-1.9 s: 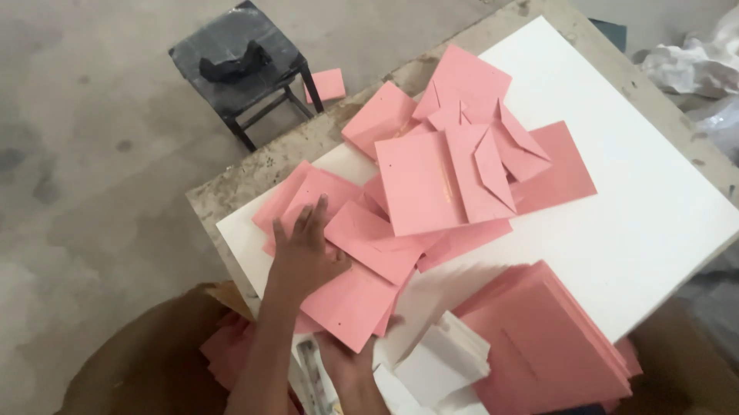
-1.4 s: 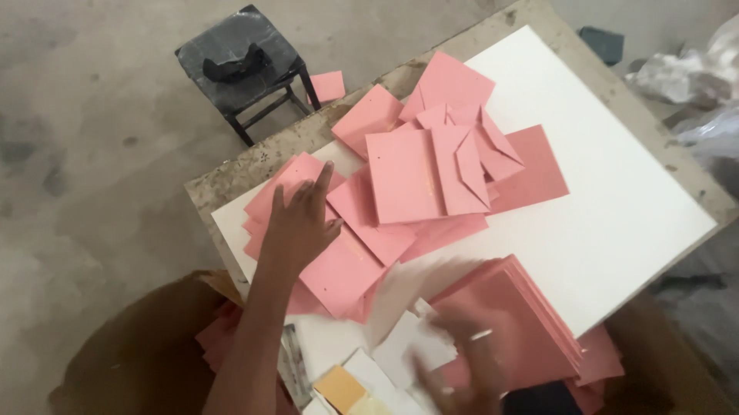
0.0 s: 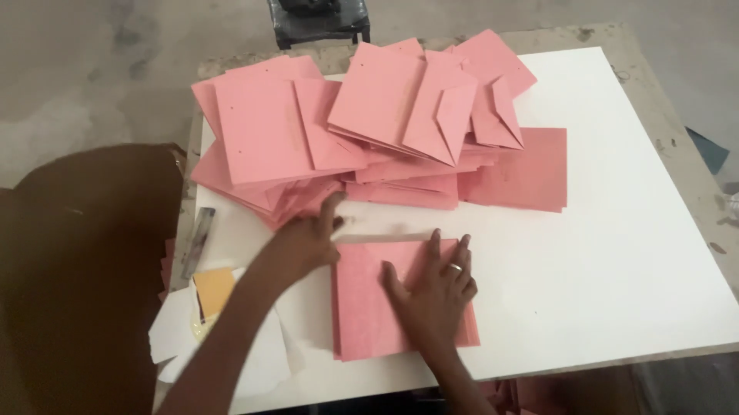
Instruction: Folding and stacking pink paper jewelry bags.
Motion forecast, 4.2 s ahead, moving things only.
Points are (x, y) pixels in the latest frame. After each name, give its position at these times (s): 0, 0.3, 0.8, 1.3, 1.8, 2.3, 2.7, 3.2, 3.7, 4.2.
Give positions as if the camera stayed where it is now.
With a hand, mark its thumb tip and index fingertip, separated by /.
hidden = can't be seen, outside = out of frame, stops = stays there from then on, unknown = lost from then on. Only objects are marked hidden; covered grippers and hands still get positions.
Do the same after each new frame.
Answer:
neat stack of pink paper bags: (402, 297) (395, 283) (391, 291) (397, 294) (397, 294) (397, 294) (396, 294) (409, 287) (406, 284) (414, 288)
stack of white paper cards: (333, 221) (330, 213) (355, 230) (266, 255) (206, 233) (216, 224) stops
left hand: (332, 249)/(336, 194) (317, 234)/(328, 186) (338, 264)/(353, 210) (264, 281)/(274, 238) (210, 268)/(235, 236) (295, 279)/(268, 240) (359, 285)/(303, 251) (354, 318)/(290, 252) (376, 311)/(308, 251) (383, 313)/(323, 252)
right hand: (387, 264)/(441, 230) (379, 259)/(430, 224) (371, 273)/(396, 233) (371, 275)/(403, 231) (373, 279)/(404, 234) (371, 280)/(395, 238) (417, 263)/(455, 234) (440, 295)/(464, 242) (443, 315)/(459, 233) (448, 314)/(476, 236)

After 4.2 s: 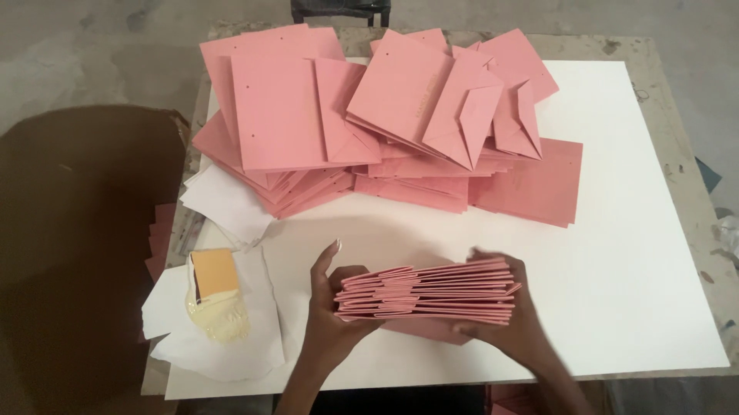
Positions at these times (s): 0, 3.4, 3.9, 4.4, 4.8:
pink paper jewelry bag: hidden (374, 300) (392, 315) (400, 324) (405, 299)
left hand: (391, 316)/(338, 247) (386, 345)/(384, 292) (365, 315)/(346, 263) (378, 312)/(365, 263) (370, 321)/(360, 282)
right hand: (457, 326)/(492, 252) (484, 370)/(482, 367) (409, 320)/(391, 295) (426, 307)/(411, 291) (395, 291)/(386, 267)

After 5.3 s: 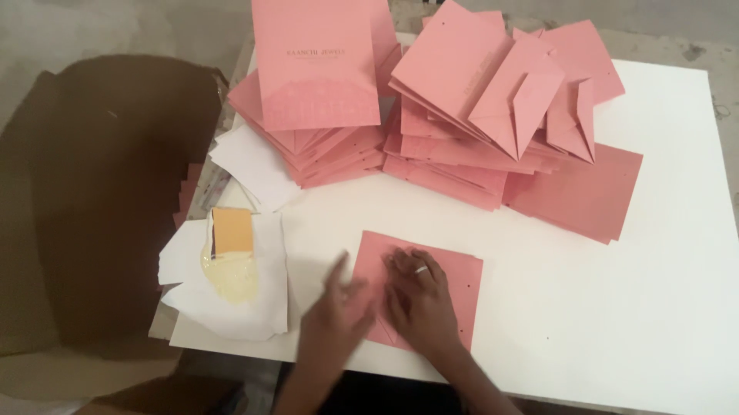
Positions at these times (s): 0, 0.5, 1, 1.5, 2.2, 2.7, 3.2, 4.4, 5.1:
pink paper jewelry bag: (316, 60) (318, 69) (407, 302) (414, 296) stops
left hand: (370, 298)/(342, 252) (329, 124)/(348, 77) (351, 281)/(300, 236) (388, 286)/(360, 244) (388, 296)/(361, 255) (372, 316)/(371, 261) (373, 315)/(377, 282) (355, 285)/(330, 262) (359, 290)/(345, 253)
right hand: (386, 290)/(388, 258) (386, 290)/(387, 256) (434, 270)/(427, 243) (458, 268)/(480, 238) (403, 277)/(405, 241) (404, 276)/(408, 240) (406, 275)/(412, 238) (390, 281)/(402, 243) (394, 285)/(398, 260)

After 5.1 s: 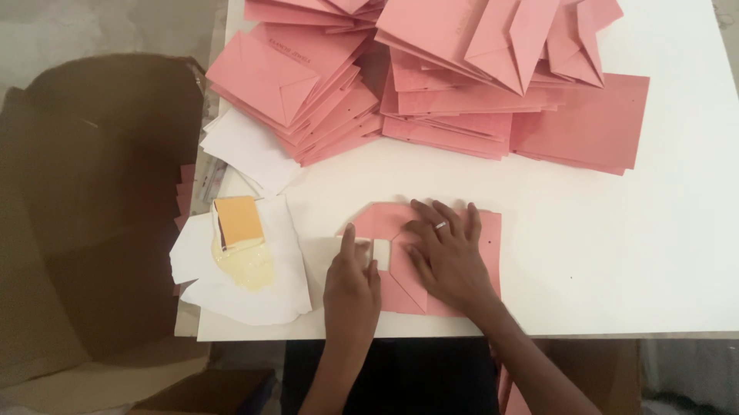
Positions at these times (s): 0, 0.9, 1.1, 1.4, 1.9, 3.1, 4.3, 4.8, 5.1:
left hand: (373, 260)/(353, 225) (407, 310)/(382, 264) (406, 315)/(390, 268) (405, 311)/(394, 268) (282, 299)/(253, 272) (344, 246)/(366, 215) (322, 260)/(343, 247) (323, 279)/(338, 265) (331, 283)/(345, 271)
right hand: (407, 249)/(408, 224) (399, 256)/(397, 215) stops

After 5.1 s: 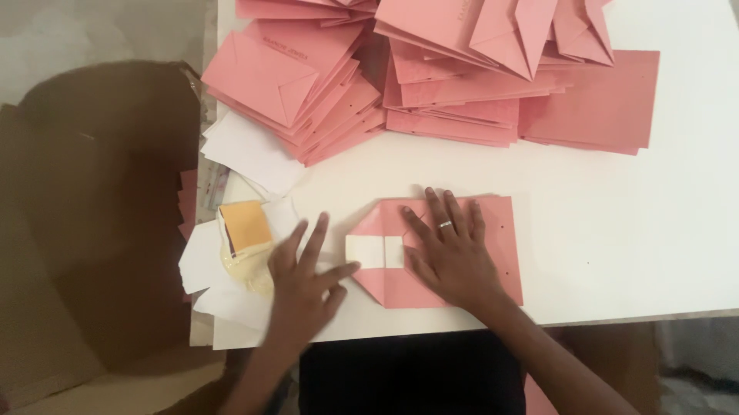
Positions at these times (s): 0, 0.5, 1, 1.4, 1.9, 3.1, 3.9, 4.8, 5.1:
pink paper jewelry bag: (445, 251) (445, 251) (445, 251) (448, 259) (458, 274) (458, 274) (458, 274) hidden hidden
pink paper jewelry bag: (464, 21) (464, 21) (464, 21) (464, 21) (464, 21) (501, 188) (484, 259) (449, 259) (449, 257)
left hand: (343, 283)/(357, 270) (369, 313)/(371, 286) (367, 301)/(342, 269) (406, 264)/(377, 227) (315, 120)/(248, 68) (414, 159)/(408, 121) (469, 332)/(458, 252) (435, 322)/(437, 252) (434, 313)/(440, 250)
right hand: (409, 253)/(407, 208) (408, 253)/(407, 208) (413, 250)/(419, 202) (427, 242)/(425, 201) (409, 251)/(400, 217) (413, 247)/(402, 209) (452, 245)/(457, 195) (494, 211)/(497, 183) (473, 209)/(471, 201)

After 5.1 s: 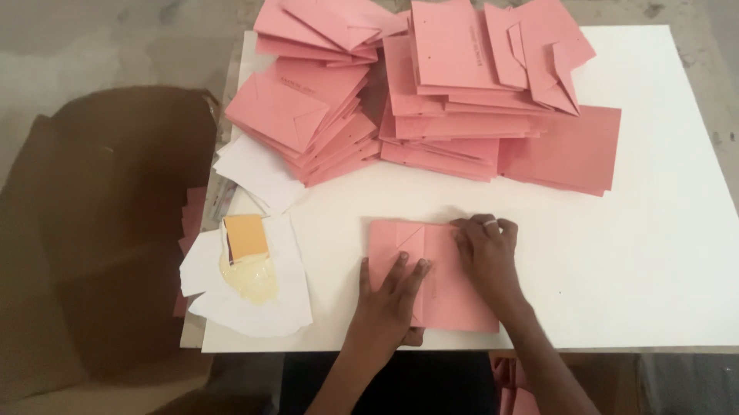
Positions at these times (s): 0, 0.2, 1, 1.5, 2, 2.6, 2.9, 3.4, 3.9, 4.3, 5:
left hand: (417, 329)/(423, 267) (413, 329)/(423, 266) (391, 294)/(392, 254) (360, 296)/(356, 263) (377, 298)/(367, 267) (267, 311)/(248, 285) (268, 314)/(255, 295) (358, 253)/(365, 228) (350, 250)/(366, 229) (335, 258)/(354, 244) (336, 247)/(348, 248)
right hand: (456, 233)/(455, 226) (455, 234)/(456, 224) (413, 253)/(409, 224) (412, 259)/(404, 227) (399, 276)/(407, 226) (395, 275)/(392, 228) stops

